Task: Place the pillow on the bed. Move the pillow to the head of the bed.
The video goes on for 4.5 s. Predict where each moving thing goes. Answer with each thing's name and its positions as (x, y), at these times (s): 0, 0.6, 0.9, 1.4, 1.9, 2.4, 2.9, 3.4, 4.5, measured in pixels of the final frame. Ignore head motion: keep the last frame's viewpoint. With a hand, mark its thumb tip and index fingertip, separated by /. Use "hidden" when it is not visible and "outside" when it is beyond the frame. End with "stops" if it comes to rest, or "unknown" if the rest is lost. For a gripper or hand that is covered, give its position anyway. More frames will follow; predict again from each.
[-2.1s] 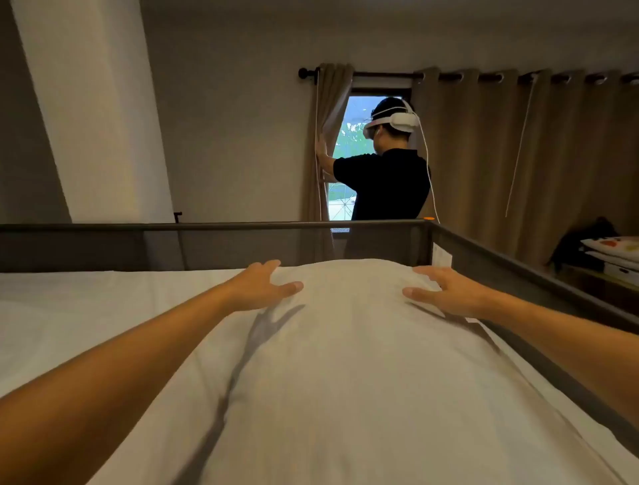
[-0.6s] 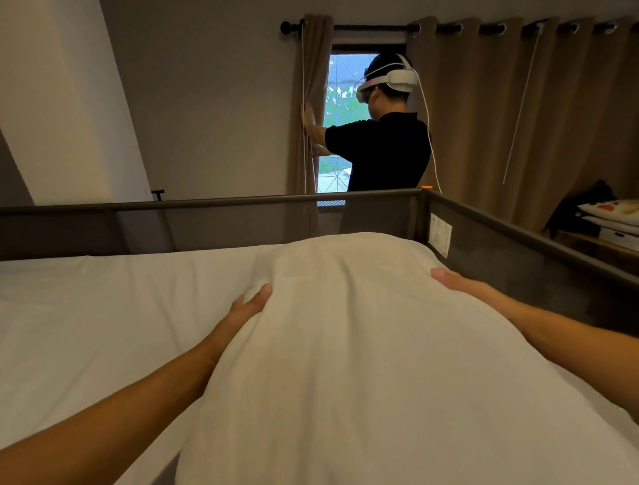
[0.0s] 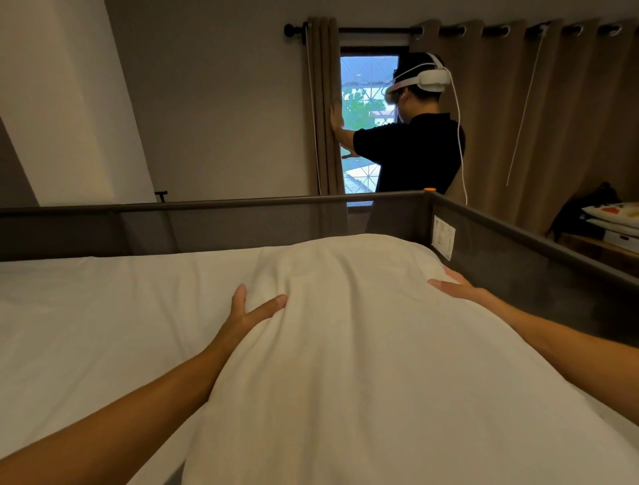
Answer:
white pillow: (384, 365) (362, 340) (360, 311) (112, 191) hidden hidden hidden hidden hidden
left hand: (280, 293)/(246, 281) (295, 247)/(291, 223) (267, 176)/(268, 139) outside unknown
right hand: (422, 278)/(437, 266) (414, 245)/(407, 216) (417, 177)/(395, 136) outside unknown

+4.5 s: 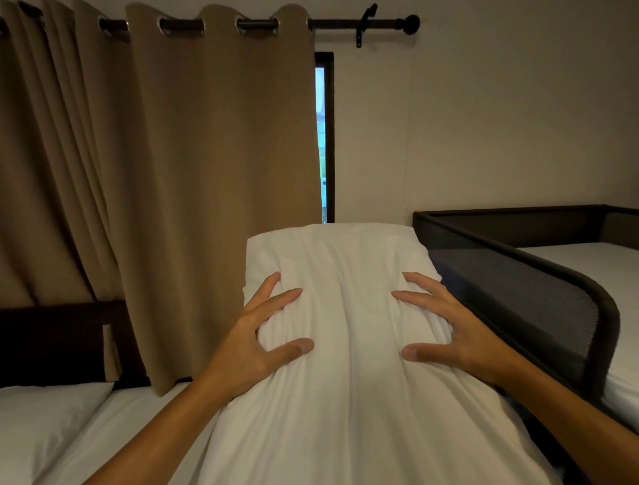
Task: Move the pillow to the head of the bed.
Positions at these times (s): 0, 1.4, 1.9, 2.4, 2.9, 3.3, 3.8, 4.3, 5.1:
white pillow: (354, 375) (384, 257) (370, 244) (372, 236) (405, 212) (444, 198) (490, 201) (525, 202) (544, 218)
left hand: (309, 342)/(300, 286) (356, 225)/(352, 201) (342, 218)/(343, 198) (346, 212)/(347, 194) (379, 184)/(382, 165) (423, 164)/(427, 146) (476, 156)/(486, 146) (512, 157)/(527, 151) (538, 172)/(549, 166)
right hand: (402, 349)/(395, 288) (408, 230)/(405, 203) (384, 224)/(385, 201) (384, 215)/(386, 194) (422, 186)/(423, 166) (467, 166)/(471, 147) (520, 159)/(530, 145) (557, 155)/(574, 148) (579, 175)/(594, 168)

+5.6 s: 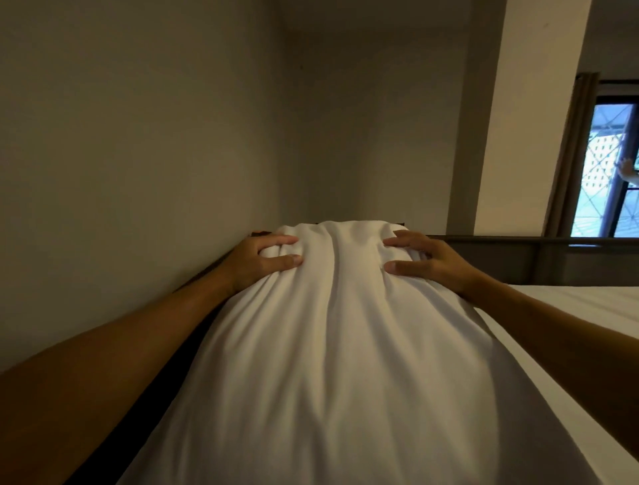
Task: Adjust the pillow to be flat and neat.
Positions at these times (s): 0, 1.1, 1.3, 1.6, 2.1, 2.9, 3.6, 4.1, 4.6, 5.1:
white pillow: (344, 345) (324, 368) (323, 374) (325, 377) (321, 372) stops
left hand: (300, 261)/(302, 240) (283, 295)/(284, 277) (280, 303)/(282, 286) (280, 309)/(281, 292) (280, 298)/(280, 284) (284, 274)/(278, 263) (305, 294)/(304, 285) (264, 294)/(265, 283) (285, 308)/(290, 295) (287, 299)/(291, 283)
right hand: (388, 263)/(384, 241) (358, 301)/(356, 280) (352, 307)/(353, 287) (356, 315)/(356, 295) (354, 307)/(357, 287) (365, 277)/(379, 272) (336, 299)/(344, 291) (361, 300)/(370, 288) (358, 323)/(360, 308) (362, 323)/(363, 301)

